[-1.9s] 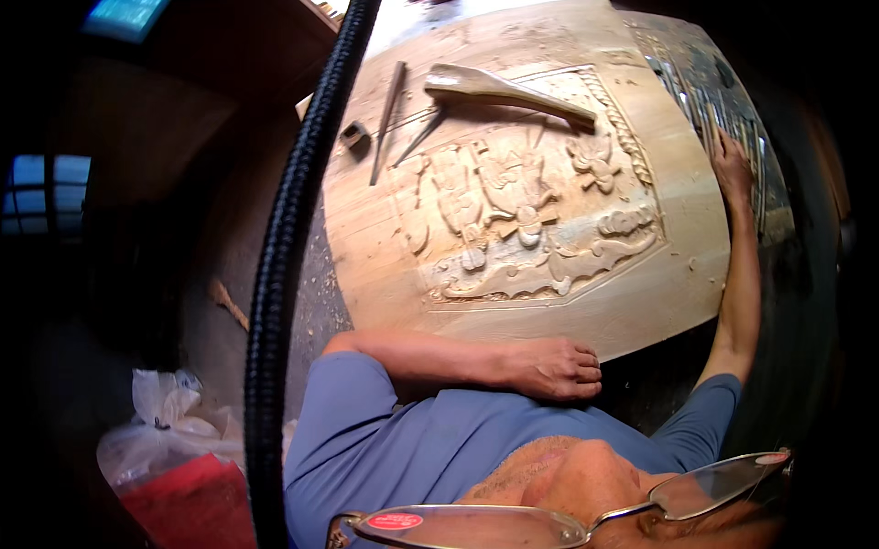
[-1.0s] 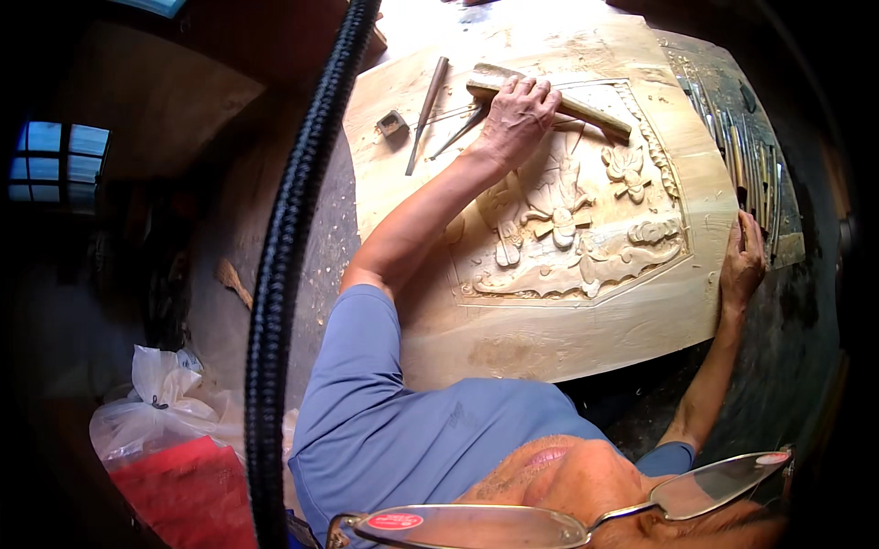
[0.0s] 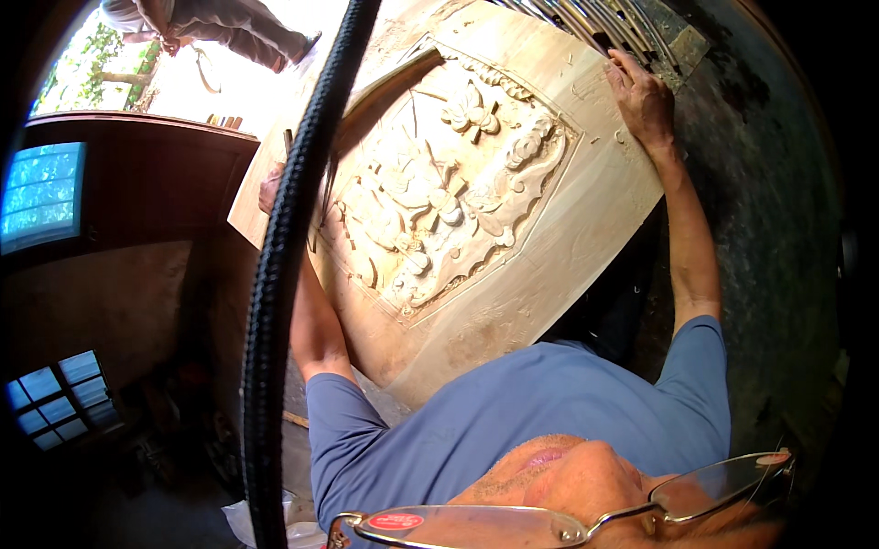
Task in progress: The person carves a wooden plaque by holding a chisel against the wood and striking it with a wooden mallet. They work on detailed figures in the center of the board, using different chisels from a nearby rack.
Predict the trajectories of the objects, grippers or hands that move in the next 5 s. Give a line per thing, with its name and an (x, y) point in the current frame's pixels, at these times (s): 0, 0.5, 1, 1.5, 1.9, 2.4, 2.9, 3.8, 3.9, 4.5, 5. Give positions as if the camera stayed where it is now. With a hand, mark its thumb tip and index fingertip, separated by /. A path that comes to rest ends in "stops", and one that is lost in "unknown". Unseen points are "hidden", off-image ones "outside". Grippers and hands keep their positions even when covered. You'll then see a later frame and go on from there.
wooden mallet: (378, 89) (378, 89) (378, 89) (378, 89) (378, 89) (378, 89) (378, 89) (366, 98) (364, 104) (610, 11) (685, 99)
slim metal chisel: (328, 185) (328, 185) (328, 185) (328, 185) (328, 185) (328, 185) (328, 185) (328, 185) (328, 185) (342, 166) (253, 219)
left hand: (296, 167)/(289, 173) (316, 191)/(308, 185) (355, 201)/(349, 191) (354, 206)/(348, 190) (355, 202)/(349, 189) (352, 208)/(345, 186) (351, 198)/(353, 180) (331, 202)/(333, 203) (326, 209)/(329, 208) (331, 169)/(334, 167) (258, 188)/(259, 189)
right hand: (610, 66)/(612, 55) (605, 62)/(613, 62) (611, 77)/(623, 79) (615, 77)/(621, 74) (616, 80)/(620, 73) (609, 79)/(617, 76) (648, 67)/(650, 59) (400, 85)/(394, 61) (393, 97)/(389, 76) (626, 44)/(605, 53) (676, 120)/(668, 130)

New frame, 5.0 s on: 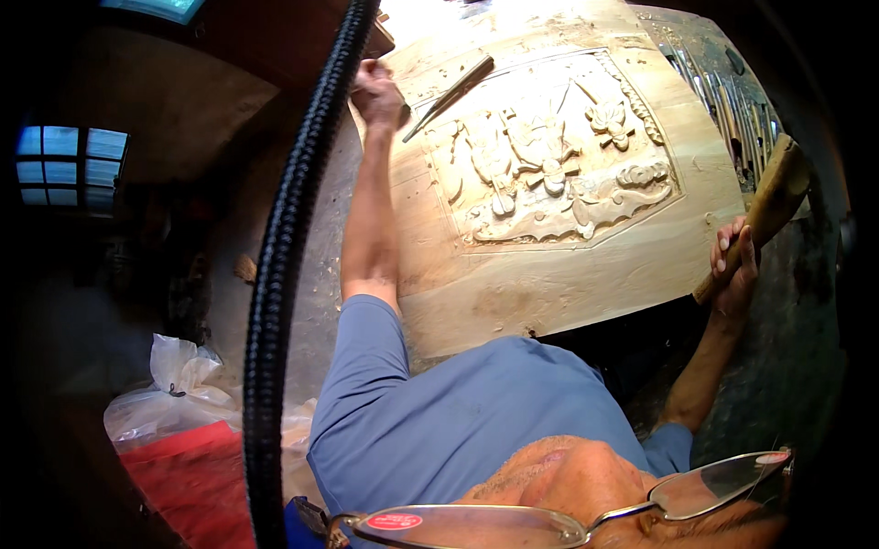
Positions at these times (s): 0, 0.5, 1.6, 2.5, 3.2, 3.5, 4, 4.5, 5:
wooden mallet: (762, 213) (747, 208) (783, 257) (768, 112) (742, 95) (735, 94) (722, 91) (718, 89) (736, 98)
slim metal chisel: (360, 82) (349, 85) (625, 86) (635, 95) (629, 85) (627, 83) (636, 97) (640, 101) (647, 104)
left hand: (379, 63)/(379, 65) (369, 90)/(370, 88) (625, 113)/(621, 110) (630, 123)/(625, 121) (628, 118)/(627, 121) (625, 119)/(624, 121) (633, 118)/(623, 118) (631, 124)/(628, 120) (636, 127)/(628, 124)
right hand: (746, 227)/(735, 232) (726, 229)/(714, 233) (760, 262)/(762, 245) (741, 93)/(760, 63) (714, 64)/(723, 28) (720, 68)/(728, 31) (701, 87)/(693, 44) (712, 95)/(698, 48) (720, 95)/(714, 54)

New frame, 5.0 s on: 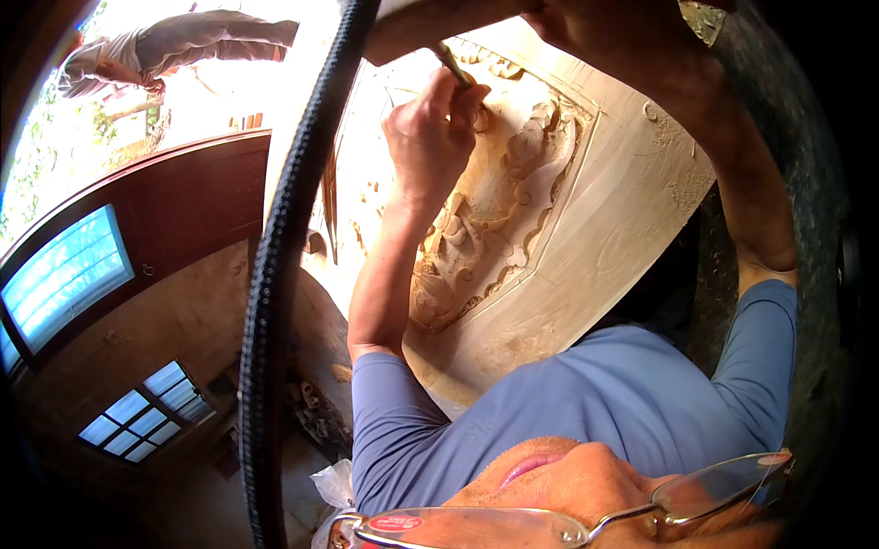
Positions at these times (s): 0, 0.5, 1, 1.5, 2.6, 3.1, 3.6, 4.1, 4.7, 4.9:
wooden mallet: (474, 16) (503, 23) (517, 4) hidden (509, 46) (507, 36) (516, 8) (511, 24) outside outside
slim metal chisel: (452, 65) (453, 73) (424, 64) (445, 67) (481, 95) (471, 92) (446, 69) (467, 81) (311, 143) (349, 147)
left hand: (477, 87)/(465, 96) (474, 90)/(464, 98) (470, 89)/(465, 92) (479, 96)/(474, 92) (492, 106)/(485, 106) (488, 110)/(480, 110) (482, 103)/(477, 105) (484, 111)/(480, 113) (359, 133)/(350, 120) (380, 134)/(361, 125)
right hand: outside outside outside outside (524, 15)/outside (528, 3)/outside outside (504, 7)/outside (622, 26)/outside (619, 32)/outside

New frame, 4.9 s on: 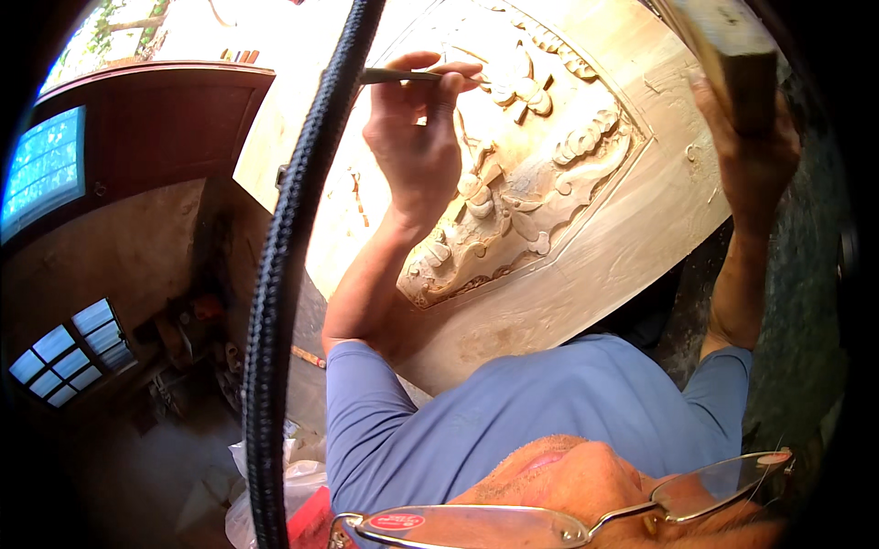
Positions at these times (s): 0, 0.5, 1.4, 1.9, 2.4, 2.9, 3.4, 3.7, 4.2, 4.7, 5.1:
wooden mallet: (735, 66) (639, 81) (630, 47) (584, 36) (588, 21) (562, 58) (565, 63) (608, 23) (625, 27) (621, 45) (653, 47)
slim metal chisel: (415, 77) (469, 85) (501, 83) (498, 77) (478, 61) (479, 68) (480, 75) (480, 79) (492, 84) (484, 86) (482, 53)
left hand: (454, 77)/(439, 60) (503, 101)/(496, 87) (518, 100)/(516, 91) (509, 90)/(505, 85) (516, 91)/(505, 82) (519, 101)/(510, 93) (527, 106)/(519, 97) (519, 97)/(508, 90) (523, 98)/(511, 90) (521, 95)/(508, 85) (520, 68)/(509, 63)
right hand: (699, 84)/(721, 63) (647, 76)/(643, 16) (633, 38)/outside (613, 16)/outside outside (559, 26)/outside (560, 21)/outside (599, 25)/outside (599, 29)/outside (642, 25)/outside (667, 46)/outside

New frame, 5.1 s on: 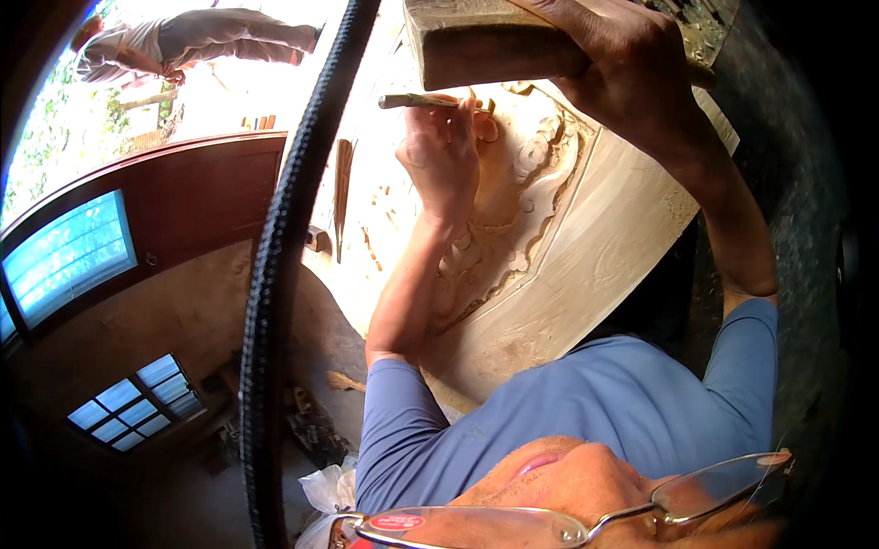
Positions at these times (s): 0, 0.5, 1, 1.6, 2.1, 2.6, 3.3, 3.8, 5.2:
wooden mallet: (529, 45) (521, 56) (472, 48) (477, 60) (460, 54) (477, 47) (462, 60) (456, 64) (482, 43)
slim metal chisel: (426, 102) (430, 104) (443, 100) (443, 106) (447, 99) (436, 100) (456, 100) (457, 97) (466, 107)
left hand: (464, 103)/(452, 102) (466, 106)/(457, 110) (472, 106)/(460, 107) (470, 105)/(457, 106) (474, 105)/(466, 106) (472, 102)/(461, 102) (475, 101)/(466, 104) (479, 100)/(467, 101) (488, 103)/(476, 105)
right hand: (552, 33)/outside (551, 46)/outside (514, 35)/outside (486, 25)/(464, 5) (491, 15)/outside (494, 13)/outside (487, 20)/outside (487, 17)/outside (514, 10)/outside

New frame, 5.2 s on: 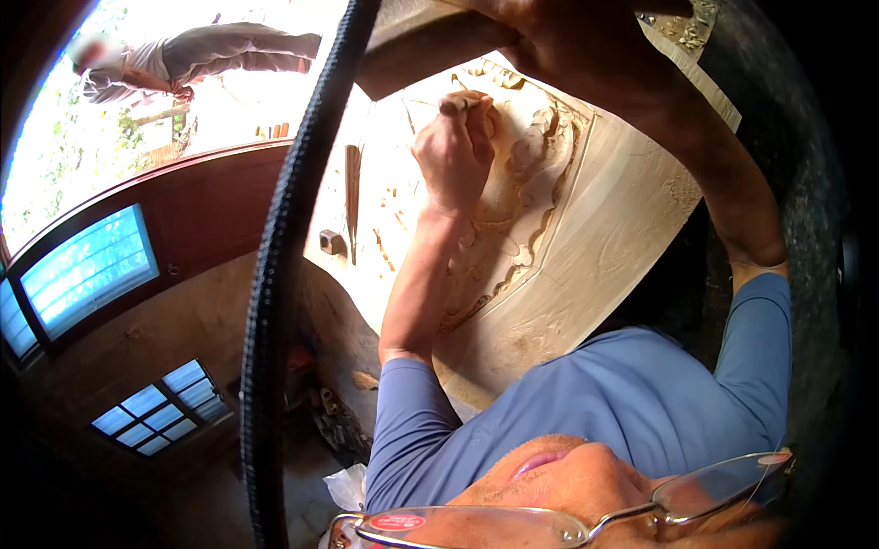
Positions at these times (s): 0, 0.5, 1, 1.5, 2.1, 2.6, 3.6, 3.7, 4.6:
wooden mallet: (453, 38) (447, 41) (446, 41) (434, 28) (465, 57) (466, 57) (728, 33) (729, 37) (660, 15)
slim metal chisel: (460, 103) (455, 80) (442, 86) (441, 78) (453, 91) (467, 92) (430, 80) (439, 81) (449, 81)
left hand: (482, 97)/(470, 100) (473, 88)/(459, 93) (469, 88)/(453, 97) (474, 88)/(458, 96) (470, 97)/(458, 104) (482, 99)/(470, 104) (461, 86)/(444, 84) (467, 87)/(450, 83) (479, 88)/(470, 86)
right hand: (483, 1)/outside (483, 0)/outside (482, 5)/outside (491, 4)/outside (491, 21)/outside (494, 13)/outside unknown

